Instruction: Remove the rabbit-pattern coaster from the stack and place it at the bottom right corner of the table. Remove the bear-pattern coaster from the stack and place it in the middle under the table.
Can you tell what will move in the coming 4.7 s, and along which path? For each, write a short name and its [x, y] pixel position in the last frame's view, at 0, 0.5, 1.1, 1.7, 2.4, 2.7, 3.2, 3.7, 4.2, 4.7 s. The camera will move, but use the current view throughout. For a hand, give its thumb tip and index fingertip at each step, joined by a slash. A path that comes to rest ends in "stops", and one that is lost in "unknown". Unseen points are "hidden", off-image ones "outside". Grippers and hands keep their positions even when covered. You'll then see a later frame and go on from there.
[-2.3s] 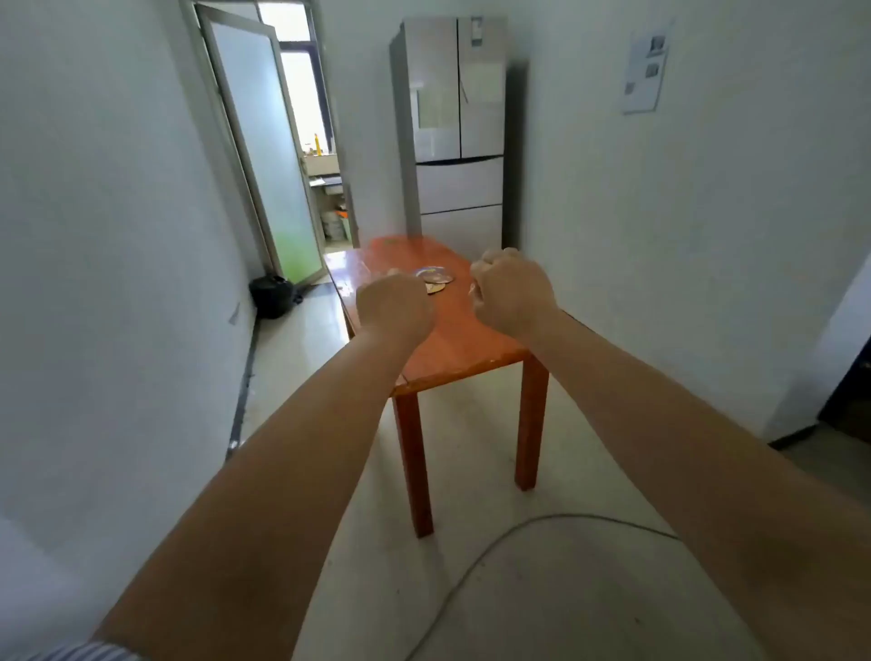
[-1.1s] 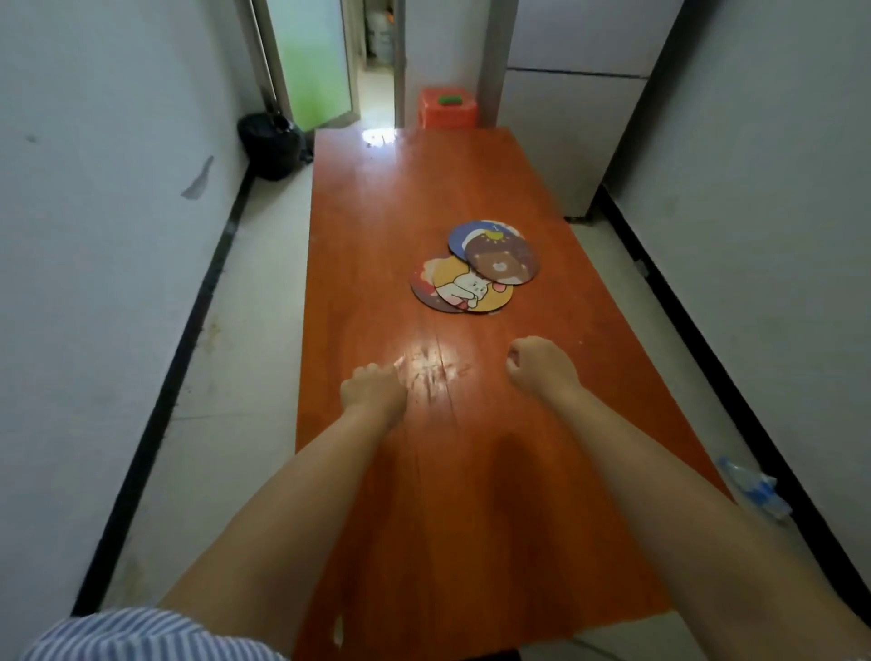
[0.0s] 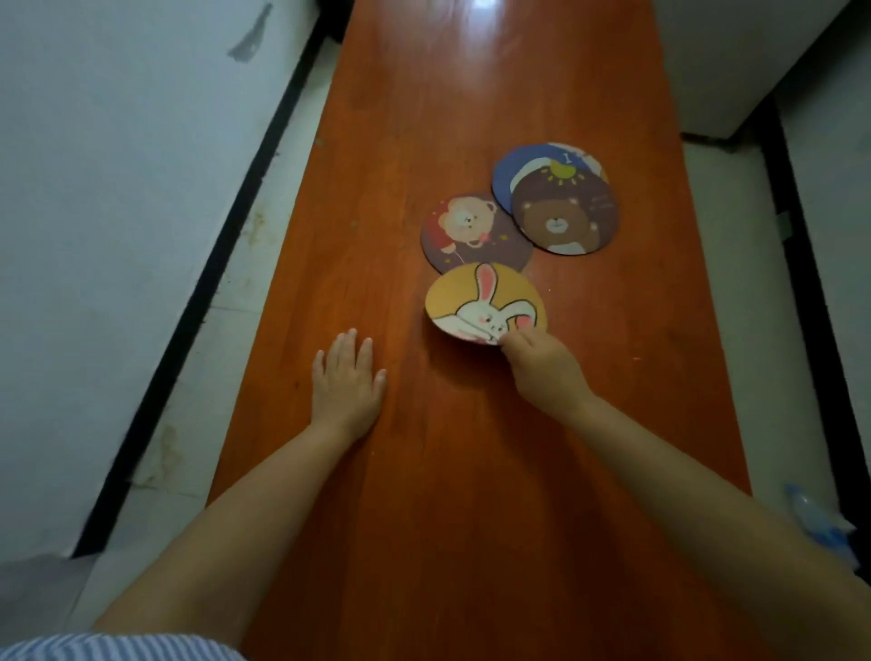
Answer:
yellow rabbit coaster: [486, 304] [498, 539] [479, 561] stops
purple coaster with pink bear: [475, 236] [475, 236] [475, 236] [475, 236] [475, 236] [475, 236] [475, 236] [475, 236] [471, 226] [385, 232]
left hand: [382, 364]/[365, 332] [428, 524]/[430, 521] [404, 557]/[404, 574] [398, 566]/[393, 567] [166, 453]/[175, 443] [111, 389]/[126, 380] [247, 254]/[263, 248] [348, 174]/[364, 172] [395, 159]/[390, 163] [378, 204]/[399, 203]
right hand: [519, 355]/[515, 356] [541, 615]/[536, 598] [544, 573]/[558, 549] [528, 570]/[540, 547] [296, 441]/[308, 429] [260, 401]/[286, 373] [364, 293]/[387, 291] [419, 237]/[455, 239] [430, 245]/[443, 247] [331, 270]/[338, 257]

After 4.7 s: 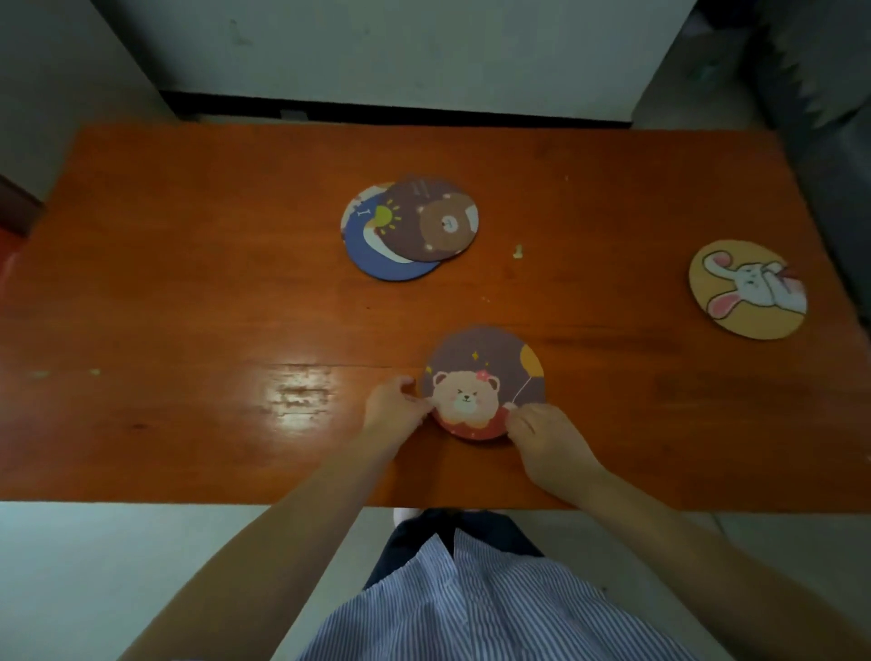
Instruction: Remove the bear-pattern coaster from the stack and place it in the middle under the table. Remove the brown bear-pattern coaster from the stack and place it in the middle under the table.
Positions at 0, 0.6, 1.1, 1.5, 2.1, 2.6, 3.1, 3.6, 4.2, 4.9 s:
purple coaster with pink bear: [482, 383] [542, 406] [551, 427] stops
brown bear coaster with sun: [426, 218] [426, 218] [426, 218] [426, 218] [424, 218] [420, 214] [306, 348] [316, 360] [276, 409] [272, 417]
left hand: [436, 399]/[415, 384] [494, 428]/[490, 426] [491, 440]/[492, 445] [498, 433]/[487, 424] [274, 326]/[265, 312] [259, 327]/[251, 295] [212, 352]/[210, 341] [265, 365]/[248, 379] [212, 397]/[216, 414] [214, 396]/[219, 400]
right hand: [521, 447]/[511, 437] [550, 401]/[551, 373] [580, 440]/[580, 420] [557, 411]/[558, 394] [424, 263]/[419, 248] [418, 249]/[416, 242] [289, 335]/[278, 353] [354, 336]/[375, 321] [328, 403]/[337, 411] [331, 414]/[326, 429]

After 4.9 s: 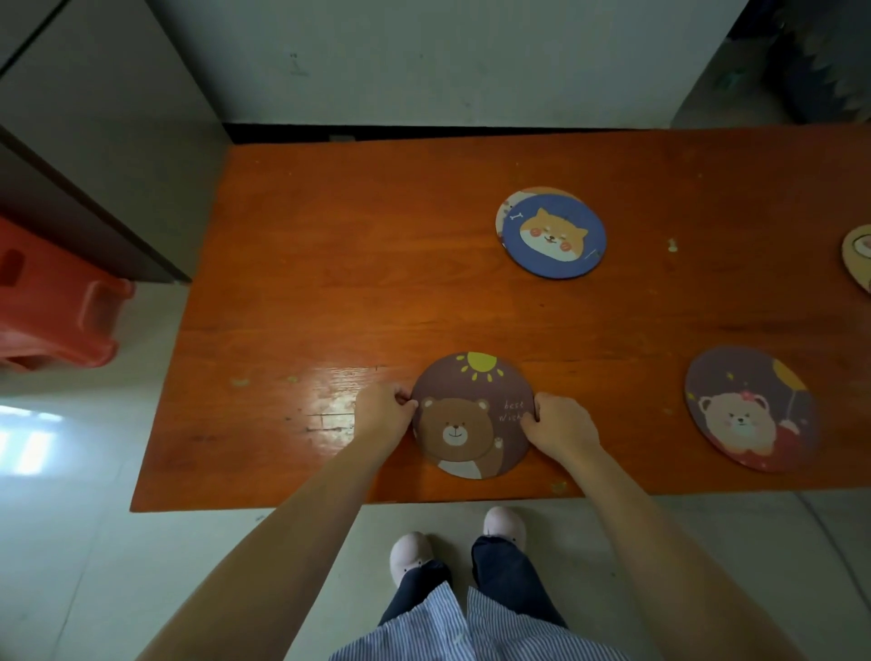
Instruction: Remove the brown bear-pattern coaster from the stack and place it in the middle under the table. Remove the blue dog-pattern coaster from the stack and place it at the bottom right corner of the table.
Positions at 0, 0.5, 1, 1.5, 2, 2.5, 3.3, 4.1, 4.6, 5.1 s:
blue dog coaster: [553, 236] [553, 236] [553, 236] [553, 236] [553, 236] [553, 236] [549, 231] [497, 230] [307, 278] [281, 307]
left hand: [411, 397]/[411, 401] [378, 395]/[377, 399] [110, 453]/[114, 444] outside [14, 194]/[35, 194] [232, 119]/[252, 125] [398, 204]/[417, 200] [394, 203]/[413, 198] [313, 255]/[334, 256] [310, 263]/[334, 271]
right hand: [522, 409]/[537, 422] [492, 387]/[503, 359] [209, 380]/[222, 371] [48, 314]/[68, 306] [121, 183]/[142, 179] [289, 144]/[310, 148] [505, 238]/[540, 231] [461, 266]/[459, 255] [269, 267]/[268, 273] [290, 354]/[303, 365]

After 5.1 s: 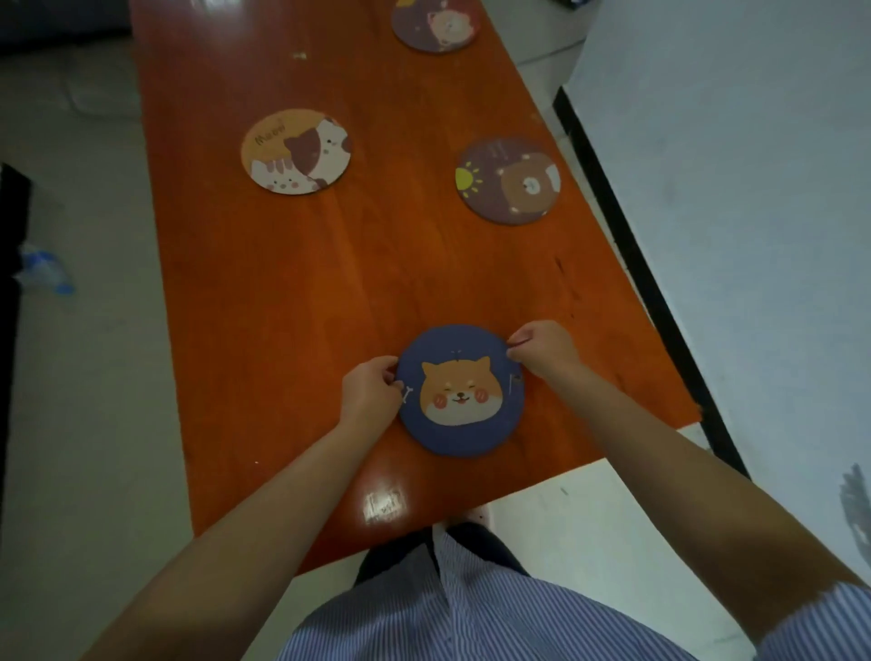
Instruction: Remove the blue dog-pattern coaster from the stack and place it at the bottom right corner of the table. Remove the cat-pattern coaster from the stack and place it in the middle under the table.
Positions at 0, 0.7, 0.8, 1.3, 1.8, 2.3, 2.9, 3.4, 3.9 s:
blue dog coaster: [460, 390] [442, 407] stops
orange Meow cat coaster: [295, 151] [295, 151] [295, 151] [295, 151] [295, 151] [295, 151] [284, 149] [255, 142] [217, 135]
left hand: [395, 379]/[393, 356] [368, 412]/[376, 401] [368, 408]/[369, 400] [284, 420]/[283, 414] [132, 421]/[157, 399] [169, 276]/[175, 273] [219, 148]/[234, 140] [245, 130]/[257, 134] [224, 111]/[227, 121]
right hand: [511, 350]/[510, 343] [479, 356]/[478, 357] [478, 356]/[476, 358] [374, 366]/[378, 355] [234, 377]/[250, 358] [266, 250]/[282, 255] [327, 171]/[332, 173] [260, 190]/[253, 181] [232, 183]/[201, 182]

